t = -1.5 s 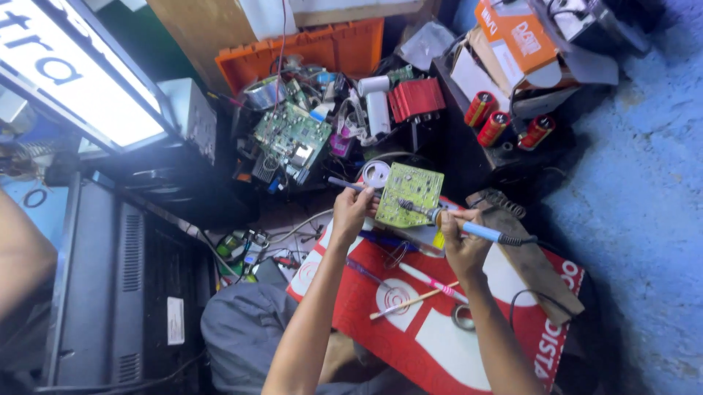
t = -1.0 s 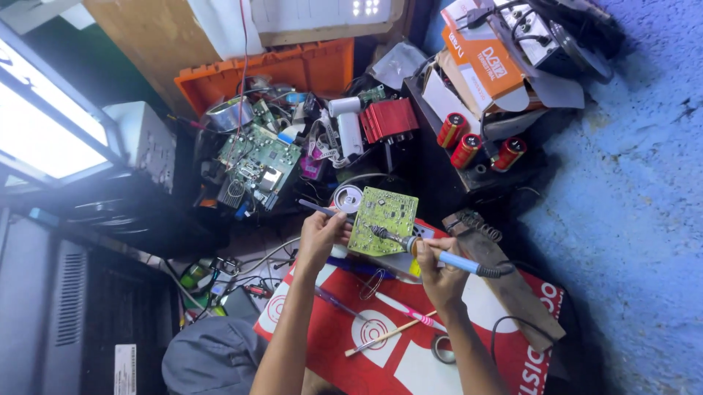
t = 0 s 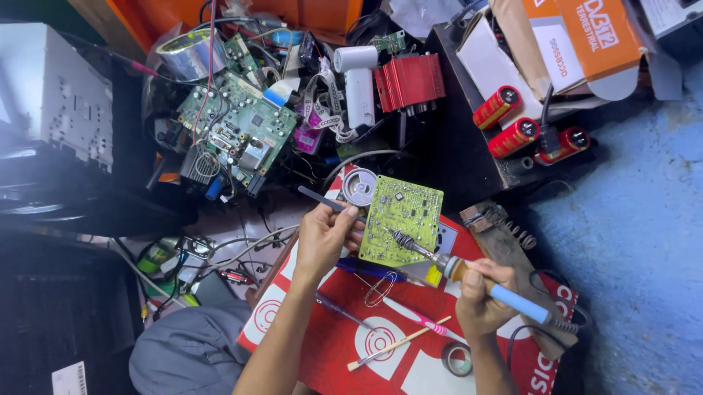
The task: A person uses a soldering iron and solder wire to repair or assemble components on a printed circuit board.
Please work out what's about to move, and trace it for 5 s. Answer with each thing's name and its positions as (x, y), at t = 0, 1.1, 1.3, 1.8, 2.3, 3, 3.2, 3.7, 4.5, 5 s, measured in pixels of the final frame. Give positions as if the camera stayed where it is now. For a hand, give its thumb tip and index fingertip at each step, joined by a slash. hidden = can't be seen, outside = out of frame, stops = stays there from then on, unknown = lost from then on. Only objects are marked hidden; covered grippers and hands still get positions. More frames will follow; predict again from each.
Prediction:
blue-handled soldering iron: (467, 273) (455, 276) (451, 281) (439, 295) (423, 316) stops
right hand: (473, 272)/(475, 271) (451, 269)/(454, 272) (446, 274)/(451, 275) (440, 298)/(446, 297) (420, 316)/(428, 319) (421, 315)/(428, 319) (421, 315)/(428, 318) (423, 316)/(431, 318) (425, 315)/(433, 317) (419, 318)/(427, 322)

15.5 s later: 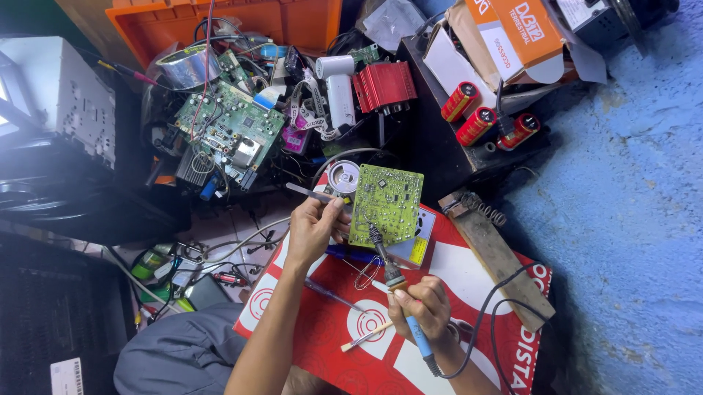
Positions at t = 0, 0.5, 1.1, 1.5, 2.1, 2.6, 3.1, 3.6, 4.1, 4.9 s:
blue-handled soldering iron: (398, 286) (398, 285) (398, 284) (402, 283) (412, 276) (417, 274) (425, 267) (428, 264) (414, 272) (404, 281)
right hand: (391, 297)/(398, 297) (390, 293)/(396, 294) (392, 293)/(397, 295) (401, 291)/(407, 293) (420, 282)/(422, 287) (427, 278)/(426, 287) (431, 268)/(434, 279) (435, 266)/(436, 273) (418, 281)/(420, 282) (399, 289)/(405, 290)

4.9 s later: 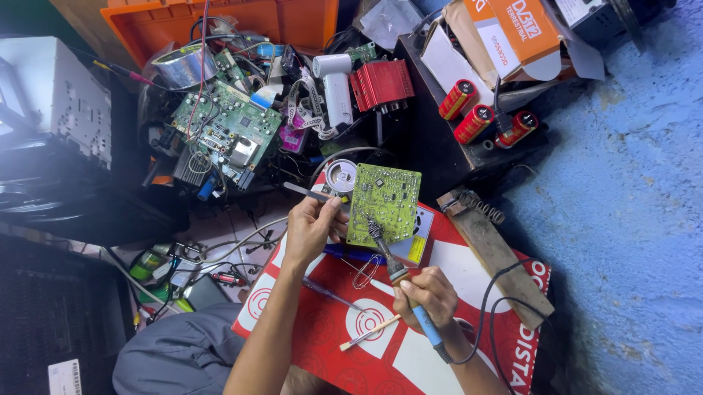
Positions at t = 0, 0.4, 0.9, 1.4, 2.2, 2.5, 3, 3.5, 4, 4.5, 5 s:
right hand: (397, 287)/(403, 289) (400, 287)/(406, 287) (402, 288)/(406, 286) (413, 284)/(417, 285) (409, 283)/(413, 286) (409, 283)/(415, 287) stops

